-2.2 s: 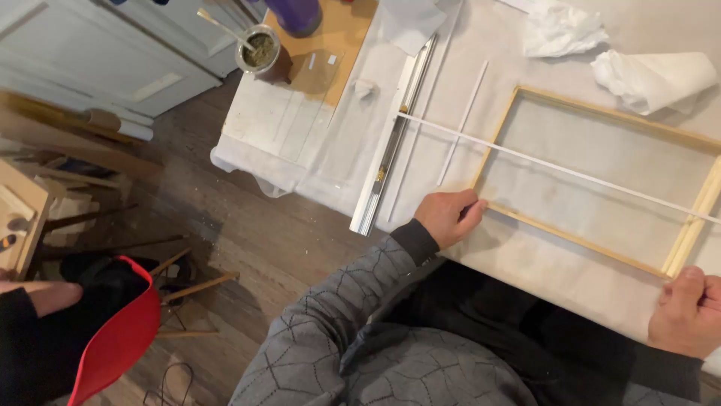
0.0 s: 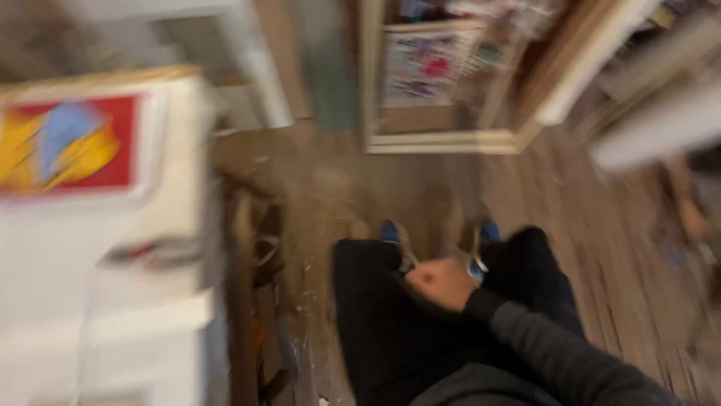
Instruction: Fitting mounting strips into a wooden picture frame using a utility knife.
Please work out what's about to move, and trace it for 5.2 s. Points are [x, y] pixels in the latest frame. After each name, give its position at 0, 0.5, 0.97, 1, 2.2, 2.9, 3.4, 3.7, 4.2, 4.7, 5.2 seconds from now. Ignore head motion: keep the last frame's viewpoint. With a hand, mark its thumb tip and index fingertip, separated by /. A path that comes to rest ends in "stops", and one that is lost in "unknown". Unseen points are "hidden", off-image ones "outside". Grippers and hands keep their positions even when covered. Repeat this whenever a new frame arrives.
black and neon-yellow utility knife: hidden hidden hidden hidden hidden hidden outside outside outside outside [655, 135]
black utility knife with yellow handle end: hidden hidden hidden hidden hidden hidden outside outside outside outside [638, 173]
right hand: [413, 278]/[414, 279] [553, 267]/[559, 277] [611, 266]/[610, 274] [619, 269]/[617, 278] outside outside outside outside outside outside [656, 135]/[651, 134]

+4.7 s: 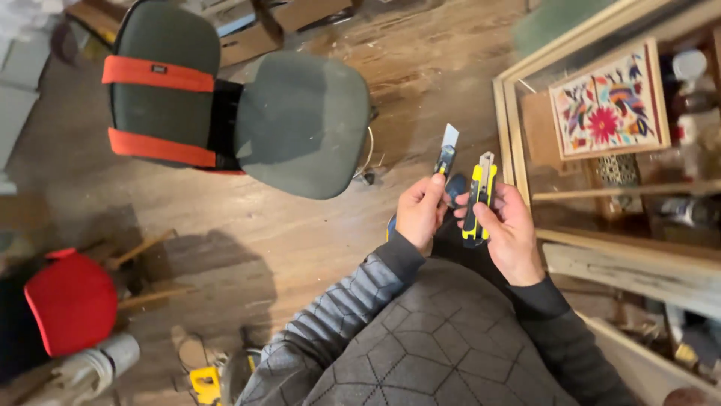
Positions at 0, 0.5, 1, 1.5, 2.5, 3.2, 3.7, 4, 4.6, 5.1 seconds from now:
black and neon-yellow utility knife: [479, 201] [510, 80] [491, 10] outside outside outside [338, 48] outside outside outside
black utility knife with yellow handle end: [440, 173] [472, 73] [452, 14] outside outside stops
left hand: [436, 178]/[443, 200] [472, 81]/[489, 104] [454, 19]/[475, 38] outside outside outside [348, 39]/[342, 45] outside outside outside
right hand: [479, 205]/[479, 186] [509, 72]/[511, 84] [490, 4]/[492, 18] outside outside outside outside outside outside outside

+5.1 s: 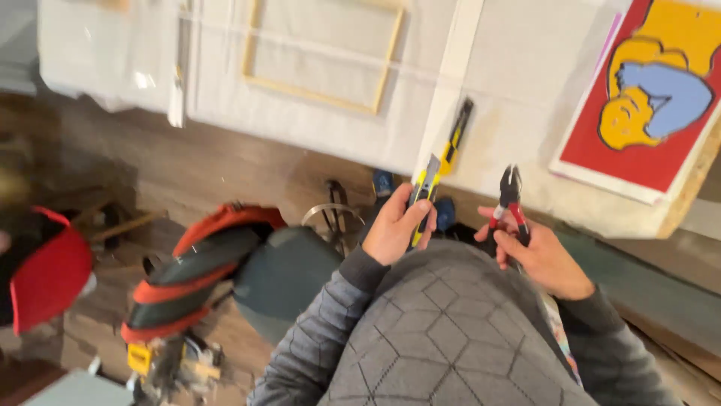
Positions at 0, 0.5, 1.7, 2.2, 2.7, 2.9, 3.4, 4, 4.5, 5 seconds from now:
black and neon-yellow utility knife: [424, 200] [406, 157] [406, 187] [405, 192] [402, 196] [400, 198] [403, 200] [404, 206] [346, 200] [258, 309]
red and black pliers: [508, 210] [465, 172] [450, 170] [450, 177] [448, 180] [446, 182] [444, 188] [451, 198] [407, 209] [353, 284]
left hand: [426, 204]/[430, 205] [409, 156]/[405, 173] [412, 179]/[410, 199] [411, 186]/[412, 203] [408, 189]/[411, 203] [406, 190]/[410, 204] [407, 195]/[413, 204] [408, 203]/[409, 211] [345, 198]/[352, 201] [255, 305]/[265, 300]
right hand: [498, 240]/[482, 216] [457, 196]/[459, 187] [451, 190]/[462, 167] [452, 197]/[462, 173] [452, 199]/[460, 179] [449, 202]/[461, 189] [448, 208]/[461, 196] [451, 213]/[450, 216] [414, 224]/[421, 229] [373, 273]/[369, 271]

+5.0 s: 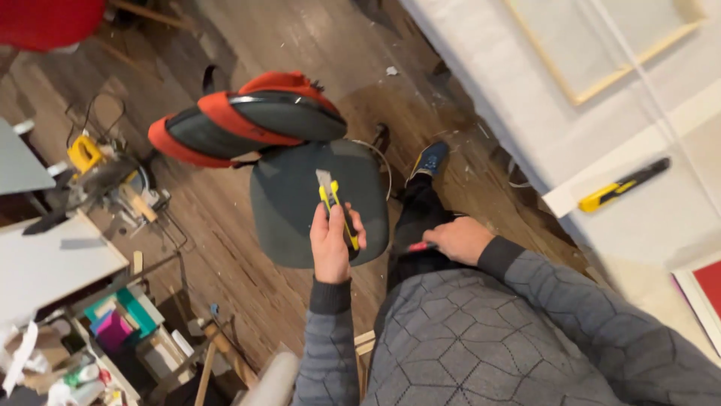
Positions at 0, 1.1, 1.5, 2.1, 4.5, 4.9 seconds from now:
black and neon-yellow utility knife: [336, 212] [397, 175] [393, 50] [360, 23] [641, 220] [619, 228]
red and black pliers: [419, 246] [478, 233] [493, 55] outside outside outside
left hand: [336, 206]/[346, 207] [401, 169]/[406, 173] [398, 51]/[404, 58] [365, 21]/[369, 29] [260, 138]/[259, 120] outside
right hand: [438, 248]/[433, 243] [482, 242]/[485, 250] [492, 66]/[497, 62] outside [635, 214]/[625, 226] [602, 229]/[595, 241]

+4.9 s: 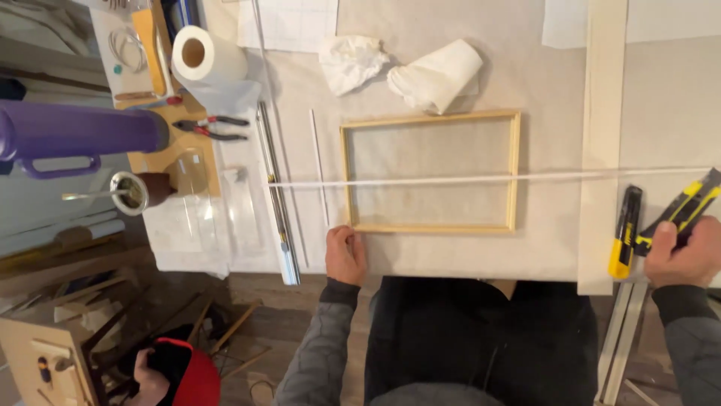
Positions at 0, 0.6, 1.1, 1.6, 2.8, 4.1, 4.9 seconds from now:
black and neon-yellow utility knife: [680, 214] [655, 217] [633, 219] [566, 212] [562, 222] [556, 233] [568, 212]
left hand: [357, 238]/[351, 232] [349, 239]/[343, 236] [341, 224]/[338, 231] [345, 226]/[342, 233] [347, 229]/[345, 234] [350, 238]/[350, 216] [346, 238]/[347, 228]

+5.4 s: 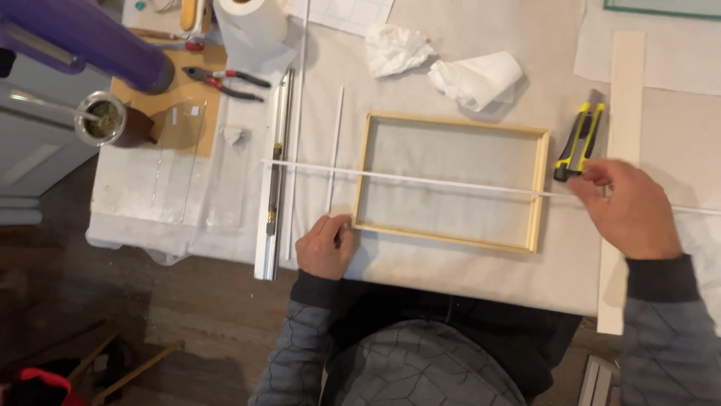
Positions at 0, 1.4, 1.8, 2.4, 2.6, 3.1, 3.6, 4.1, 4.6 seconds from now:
black and neon-yellow utility knife: [579, 140] [579, 140] [579, 140] [579, 140] [579, 140] [575, 158] [659, 232] [613, 289] [600, 278]
long white mounting strip: [513, 191] [559, 247] [564, 238] [556, 250] [552, 251] [579, 254] [580, 255] [586, 254] [580, 254]
left hand: [343, 226]/[348, 216] [357, 239]/[343, 210] [366, 238]/[360, 231] [524, 262]/[531, 245] [520, 258]/[529, 250] [517, 253]/[534, 243] stops

